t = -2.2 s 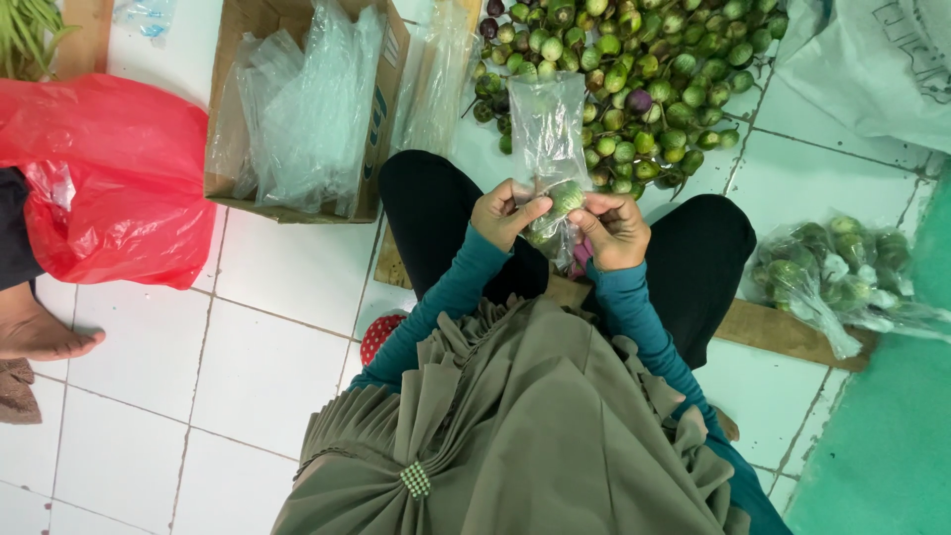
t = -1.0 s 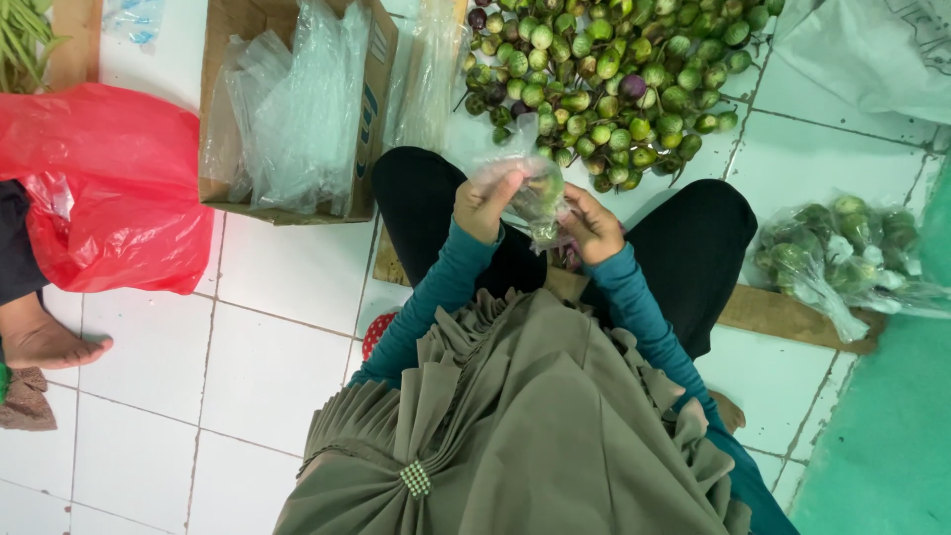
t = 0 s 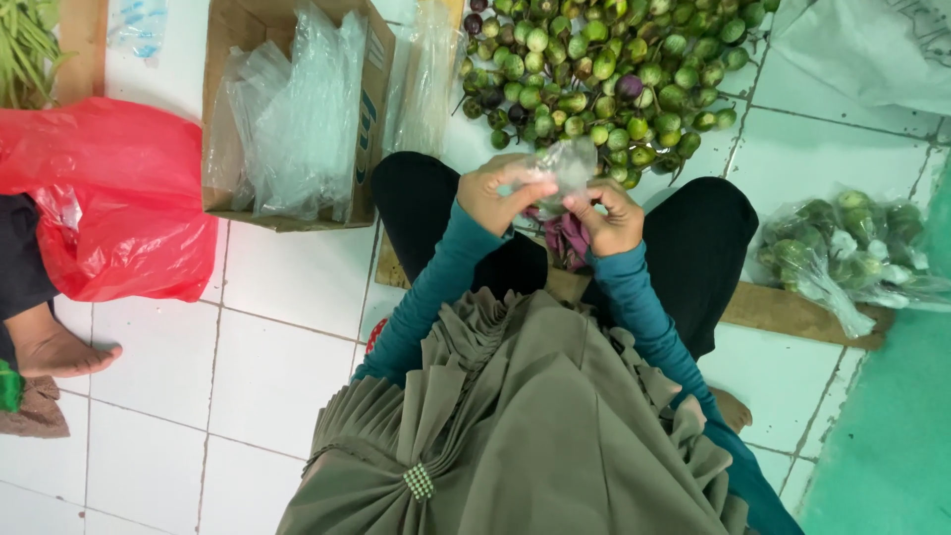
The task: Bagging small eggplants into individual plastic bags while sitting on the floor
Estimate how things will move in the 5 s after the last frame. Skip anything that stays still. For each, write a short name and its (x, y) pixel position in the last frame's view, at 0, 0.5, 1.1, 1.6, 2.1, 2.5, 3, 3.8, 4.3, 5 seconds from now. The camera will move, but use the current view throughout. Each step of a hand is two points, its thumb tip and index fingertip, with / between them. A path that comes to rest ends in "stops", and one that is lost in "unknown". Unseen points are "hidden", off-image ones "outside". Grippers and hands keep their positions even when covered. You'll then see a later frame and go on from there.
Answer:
clear plastic bag of eggplants: (550, 190) (549, 207) (535, 211) (521, 213) (523, 245) (515, 257) (496, 277) (513, 268) (538, 257) (531, 249)
left hand: (555, 190)/(542, 175) (554, 197)/(551, 189) (541, 194)/(538, 186) (546, 218)/(534, 189) (565, 252)/(570, 233) (555, 224)/(555, 242) (559, 283)/(553, 279) (564, 225)/(554, 248) (558, 234)/(559, 244) (549, 225)/(557, 188)
right hand: (565, 197)/(575, 197) (574, 183)/(582, 175) (562, 186)/(571, 184) (533, 198)/(535, 192) (589, 174)/(595, 170) (605, 176)/(611, 151) (550, 247)/(540, 231) (558, 238)/(550, 205) (571, 256)/(565, 269) (557, 212)/(553, 211)

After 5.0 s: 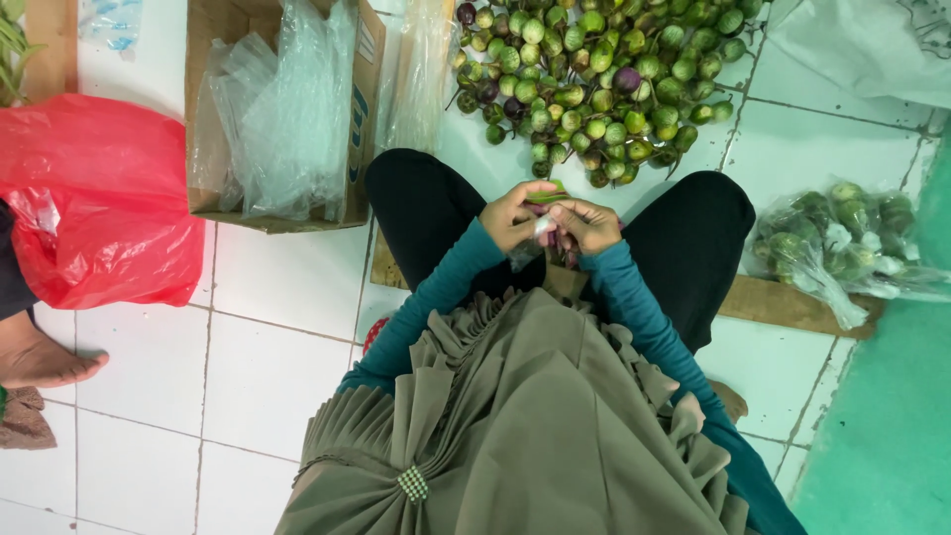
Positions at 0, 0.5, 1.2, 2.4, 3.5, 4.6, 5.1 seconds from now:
clear plastic bag of eggplants: (530, 245) (543, 228) (556, 231) (597, 230) outside (899, 234) (907, 221)
left hand: (548, 221)/(556, 183) (540, 203)/(542, 194) (547, 212)/(540, 211) (568, 220)/(569, 216) (716, 236)/(714, 234) (736, 242)/(741, 230) (733, 234)/(740, 224)
right hand: (556, 207)/(551, 206) (539, 219)/(546, 195) (550, 212)/(552, 206) (572, 222)/(590, 182) (745, 248)/(748, 235) (792, 244)/(792, 231) (780, 283)/(815, 266)

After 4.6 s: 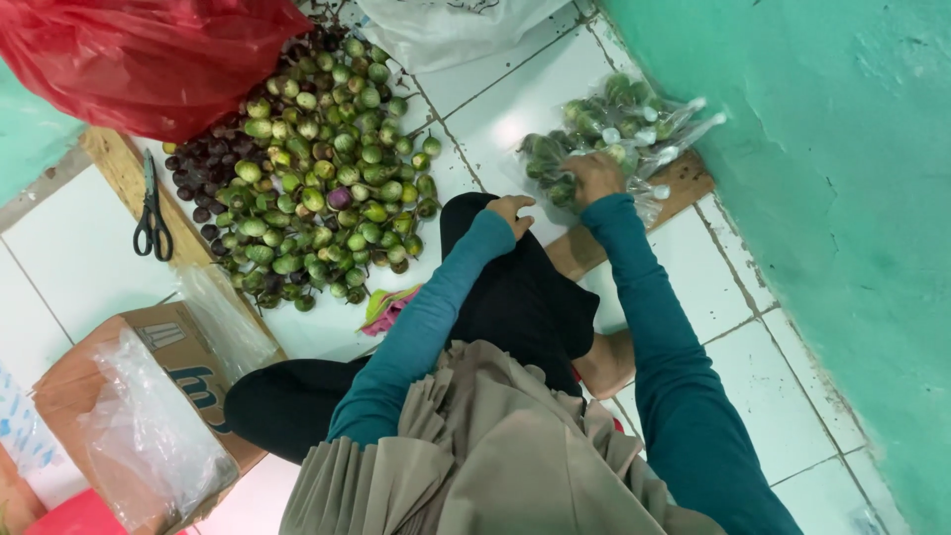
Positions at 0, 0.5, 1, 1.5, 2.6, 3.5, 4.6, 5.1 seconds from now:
clear plastic bag of eggplants: (547, 160) (524, 159) (524, 159) (524, 159) (521, 164) (522, 170) (541, 202) (540, 207)
clear plastic bag of eggplants: (572, 190) (574, 188) (556, 196) (559, 221) (550, 192) (548, 194) (585, 203) hidden
left hand: (532, 213)/(534, 198) (525, 210)/(529, 194) (546, 214)/(547, 185) (551, 215)/(547, 211) (521, 204)/(517, 185) (521, 217)/(516, 198) (581, 235)/(580, 201) (544, 225)/(542, 202)
right hand: (575, 176)/(565, 167) (605, 204)/(612, 172) (588, 202)/(578, 193) (575, 210)/(572, 190) (589, 185)/(588, 184) (563, 184)/(564, 170) (589, 193)/(602, 162) (542, 201)/(536, 181)

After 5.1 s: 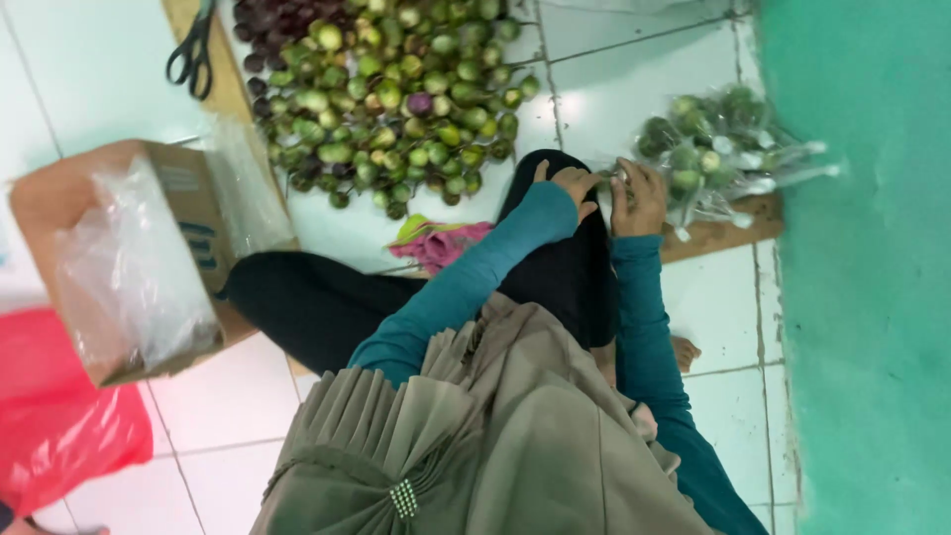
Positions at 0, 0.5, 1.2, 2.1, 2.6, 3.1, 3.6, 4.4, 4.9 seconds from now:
pink patterned cloth: (441, 244) (427, 254) (415, 252) (388, 269) (397, 259) (402, 258) (370, 271) (375, 260) (391, 266)
left hand: (597, 201)/(601, 177) (409, 240)/(405, 224) (421, 228)/(411, 219) (394, 242)/(387, 225) (384, 213)/(388, 203) (406, 231)/(409, 226) (361, 236)/(368, 238) (372, 234)/(373, 232) (385, 228)/(388, 230)
right hand: (620, 176)/(623, 153) (430, 233)/(437, 213) (429, 212)/(430, 219) (387, 253)/(401, 254) (392, 244)/(395, 243) (411, 220)/(435, 210) (406, 257)/(402, 242) (412, 226)/(407, 224) (403, 251)/(411, 248)

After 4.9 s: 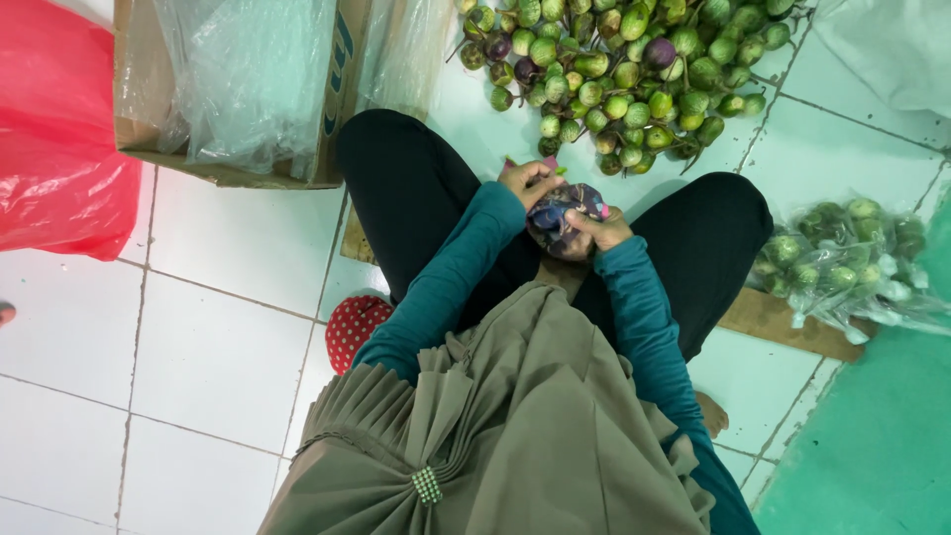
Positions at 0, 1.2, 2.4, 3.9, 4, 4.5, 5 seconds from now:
pink patterned cloth: (565, 221) (566, 218) (567, 210) (562, 206) (567, 206) (555, 215) (550, 209)
small green eggplant: (547, 146) (545, 147) (555, 191) hidden hidden hidden (543, 188)
left hand: (562, 177)/(558, 180) (553, 153)/(534, 139) (573, 191)/(561, 180) (567, 183)/(554, 169) (575, 187)/(569, 172) (554, 187)/(551, 174) (546, 193)/(541, 170)
right hand: (565, 210)/(572, 212) (572, 207)/(581, 201) (583, 198)/(580, 192) (576, 196)/(569, 196) (582, 193)/(577, 195) (561, 204)/(564, 198) (555, 206)/(558, 194)

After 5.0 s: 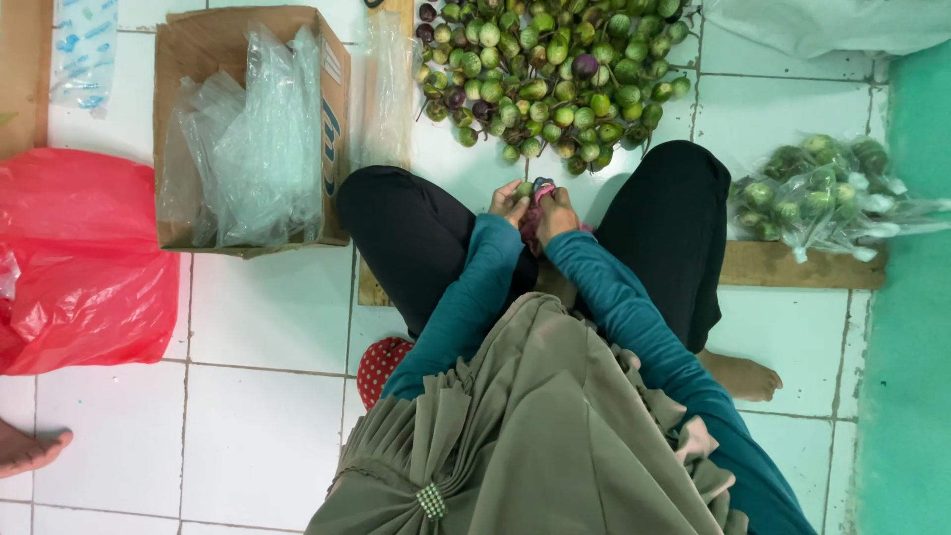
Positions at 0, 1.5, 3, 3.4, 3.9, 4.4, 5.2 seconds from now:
pink patterned cloth: (536, 213) (522, 193) (512, 196) (517, 179) (522, 173) (519, 169) (526, 174)
left hand: (527, 195)/(518, 178) (513, 174)/(509, 157) (514, 185)/(503, 163) (517, 160)/(494, 120) (517, 151)/(494, 106) (516, 150)/(488, 108) (511, 158)/(498, 133)
right hand: (540, 208)/(540, 198) (530, 191)/(528, 183) (519, 182)/(516, 184) (525, 162)/(521, 165) (525, 162)/(521, 162) (516, 170)/(514, 172) (517, 165)/(520, 160)

